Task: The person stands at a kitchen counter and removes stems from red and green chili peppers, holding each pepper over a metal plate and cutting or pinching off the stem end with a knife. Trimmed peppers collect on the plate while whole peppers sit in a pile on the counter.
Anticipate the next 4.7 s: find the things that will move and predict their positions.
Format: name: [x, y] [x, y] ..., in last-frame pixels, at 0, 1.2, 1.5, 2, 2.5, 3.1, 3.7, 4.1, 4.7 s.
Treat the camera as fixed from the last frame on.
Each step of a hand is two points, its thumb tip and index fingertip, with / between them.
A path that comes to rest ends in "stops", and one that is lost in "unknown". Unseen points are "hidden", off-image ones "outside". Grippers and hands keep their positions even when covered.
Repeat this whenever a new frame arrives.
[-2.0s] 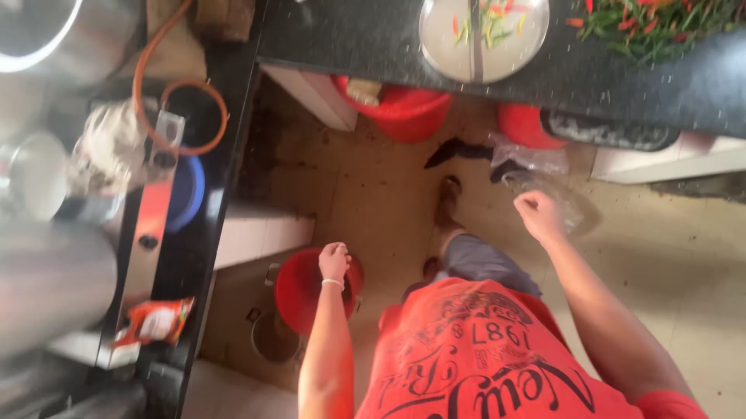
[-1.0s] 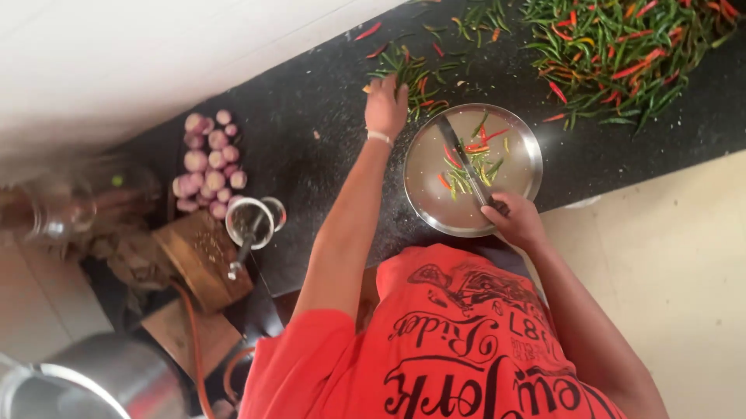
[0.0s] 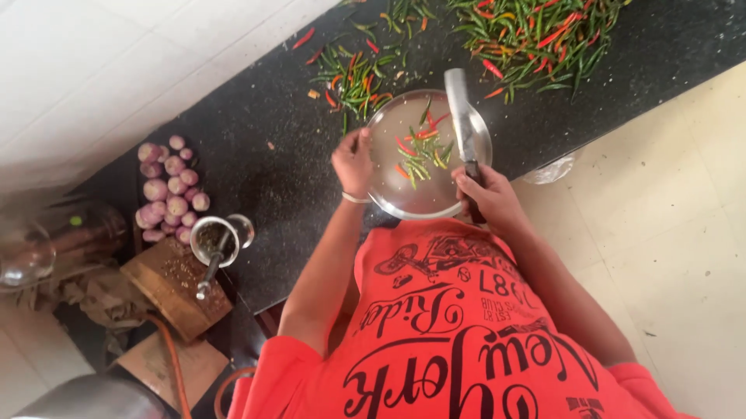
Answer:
black-handled kitchen knife: [465, 137] [436, 146] [432, 146] [429, 143] [427, 150] [429, 145] [430, 146] [429, 147] [431, 152]
green chili pepper: [356, 142] [434, 167] [430, 160] [435, 158] [426, 148] [432, 151] [432, 145] stops
left hand: [363, 131]/[366, 134] [433, 172]/[438, 168] [431, 164]/[434, 162] [428, 161]/[434, 164] [420, 149]/[427, 157] [418, 151]/[427, 156] [418, 149]/[426, 154] [418, 149]/[428, 157] [416, 149]/[423, 154]
right hand: [462, 177]/[458, 178] [452, 190]/[458, 186] [449, 191]/[460, 192] [448, 188]/[462, 193] [446, 193]/[460, 198] [446, 191]/[466, 197] [449, 190]/[467, 198] [446, 191]/[465, 198] [447, 194]/[459, 201]

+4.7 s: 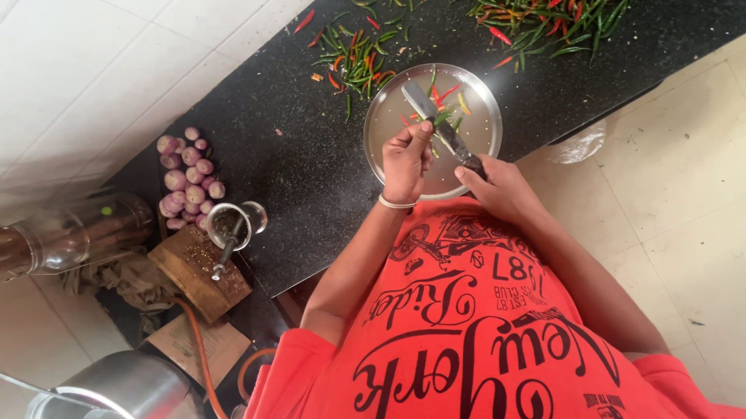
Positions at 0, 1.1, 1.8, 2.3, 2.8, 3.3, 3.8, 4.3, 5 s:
black-handled kitchen knife: [442, 128] [473, 132] [454, 125] [456, 126] [453, 129] [445, 133] [447, 131] [455, 128] [445, 140]
green chili pepper: hidden hidden [441, 141] [454, 154] [458, 158] [452, 146] [460, 136] [465, 133] [465, 124]
left hand: [425, 126]/[433, 130] [359, 67]/[349, 61] [444, 151]/[448, 140] [458, 161]/[460, 151] [460, 165]/[465, 157] [450, 151]/[452, 155] [453, 143]/[454, 153] [449, 144]/[456, 145] [453, 131]/[450, 143]
right hand: [460, 171]/[474, 177] [484, 172]/[490, 185] [470, 170]/[484, 175] [474, 174]/[485, 175] [472, 174]/[490, 182] [467, 177]/[487, 185] [467, 178]/[481, 181] [472, 175]/[484, 181] [465, 182]/[479, 189]

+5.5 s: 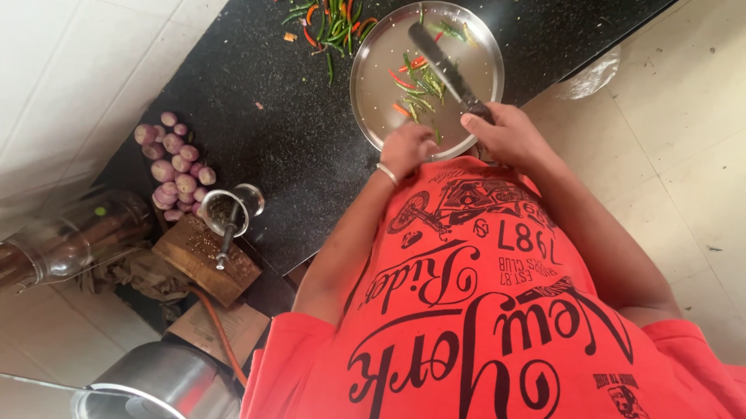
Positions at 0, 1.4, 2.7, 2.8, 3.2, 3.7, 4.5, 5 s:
black-handled kitchen knife: [449, 74] [477, 71] [435, 73] [435, 74] [435, 84] [438, 77] [441, 75] [434, 84]
green chili pepper: hidden hidden [435, 97] [436, 97] [438, 89] [443, 86] [447, 77] [442, 71]
left hand: [433, 145]/[431, 138] [342, 33]/[334, 20] [432, 103]/[440, 99] [432, 100]/[441, 100] [429, 93]/[436, 94] [434, 94]/[441, 98] [434, 92]/[443, 96] [428, 85]/[433, 101]
right hand: [466, 119]/[477, 134] [486, 121]/[494, 133] [457, 125]/[473, 127] [457, 124]/[476, 128] [460, 131]/[480, 135] [459, 127]/[479, 133] [462, 126]/[481, 133] [457, 134]/[475, 139]

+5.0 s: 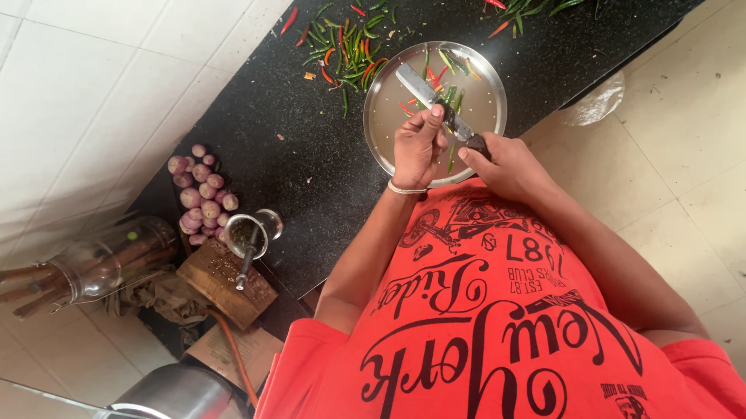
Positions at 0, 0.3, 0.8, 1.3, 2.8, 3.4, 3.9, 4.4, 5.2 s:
black-handled kitchen knife: [441, 108] [441, 115] [465, 112] [468, 109] [454, 85] [454, 86] [448, 93] stops
orange-red chili pepper: hidden hidden hidden hidden [461, 122] [461, 121] [453, 113] [454, 107] [456, 98]
left hand: [435, 109]/[440, 123] [433, 103]/[445, 125] [370, 74]/[366, 67] [372, 57]/[368, 57] [457, 130]/[466, 129] [458, 129]/[468, 127] [447, 118]/[456, 116] [446, 115]/[457, 120] [444, 112]/[452, 118]
right hand: [464, 153]/[481, 157] [462, 155]/[480, 160] [479, 149]/[491, 161] [482, 149]/[494, 157] [471, 138]/[479, 137] [474, 140]/[486, 145] [470, 144]/[485, 150] [469, 145]/[482, 145] [469, 144]/[488, 151]

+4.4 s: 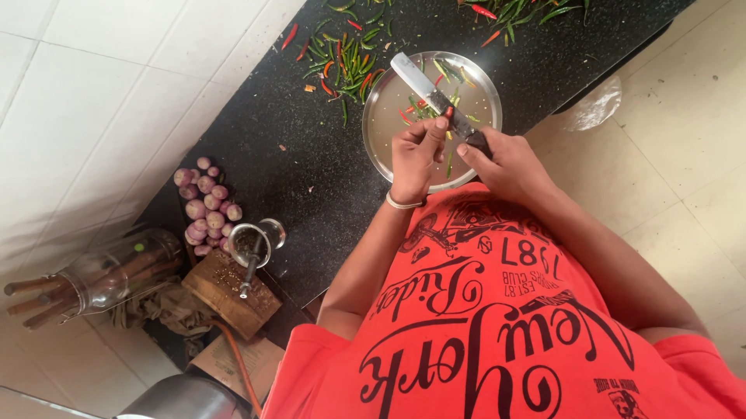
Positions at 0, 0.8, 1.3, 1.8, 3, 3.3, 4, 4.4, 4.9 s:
black-handled kitchen knife: [439, 102] [442, 101] [440, 105] [436, 106] [462, 120] [455, 116] [442, 110] [438, 120] [437, 120]
large red chili pepper: [289, 35] [289, 35] [289, 35] [289, 35] [290, 17] [322, 45] [434, 148] [441, 152] [439, 133]
left hand: [441, 121]/[452, 125] [439, 118]/[447, 123] [436, 116]/[444, 117] [439, 116]/[447, 124] [297, 31]/[293, 26] [327, 57]/[327, 49] [447, 153]/[445, 144] [450, 154]/[450, 147] [439, 134]/[443, 131]
right hand: [464, 149]/[477, 150] [464, 148]/[483, 155] [462, 150]/[477, 155] [459, 151]/[476, 157] [479, 158]/[488, 163] [476, 155]/[486, 159] [469, 157]/[481, 154] [468, 163]/[482, 158] [465, 166]/[484, 168]

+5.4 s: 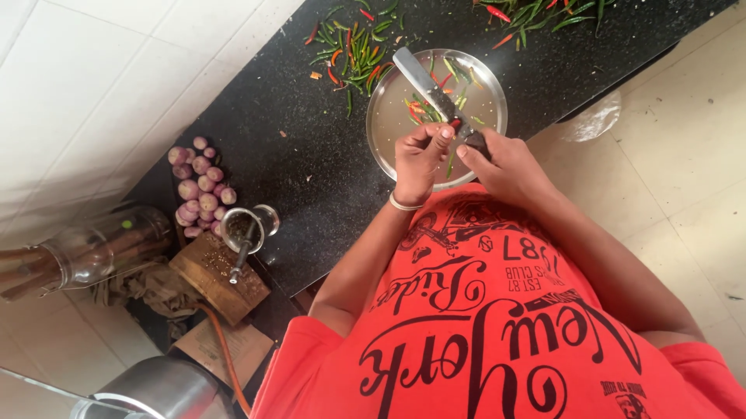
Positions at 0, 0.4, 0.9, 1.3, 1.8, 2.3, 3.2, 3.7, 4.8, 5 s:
black-handled kitchen knife: [439, 100] [442, 103] [437, 101] [437, 102] [441, 105] [443, 116] [472, 107] [457, 94] [460, 90] [463, 90]
large red chili pepper: [455, 123] [449, 115] [443, 105] [439, 92] [440, 90] [452, 93] [452, 108] hidden hidden hidden
small orange chili pepper: hidden hidden hidden [384, 58] [384, 58] [384, 58] [384, 57] [444, 118] [465, 128] [467, 123]
left hand: [447, 132]/[452, 132] [436, 118]/[447, 123] [432, 113]/[443, 114] [430, 114]/[440, 120] [422, 111]/[432, 113] [436, 105]/[435, 124] [384, 62]/[380, 57] [440, 119]/[447, 112] [461, 135]/[468, 130] [461, 129]/[468, 125]
right hand: [464, 150]/[476, 149] [466, 148]/[478, 151] [459, 148]/[478, 153] [461, 147]/[477, 151] [465, 149]/[481, 156] [466, 154]/[479, 162] [485, 148]/[492, 155] [471, 139]/[474, 142] [477, 143]/[480, 143] [477, 142]/[479, 150]

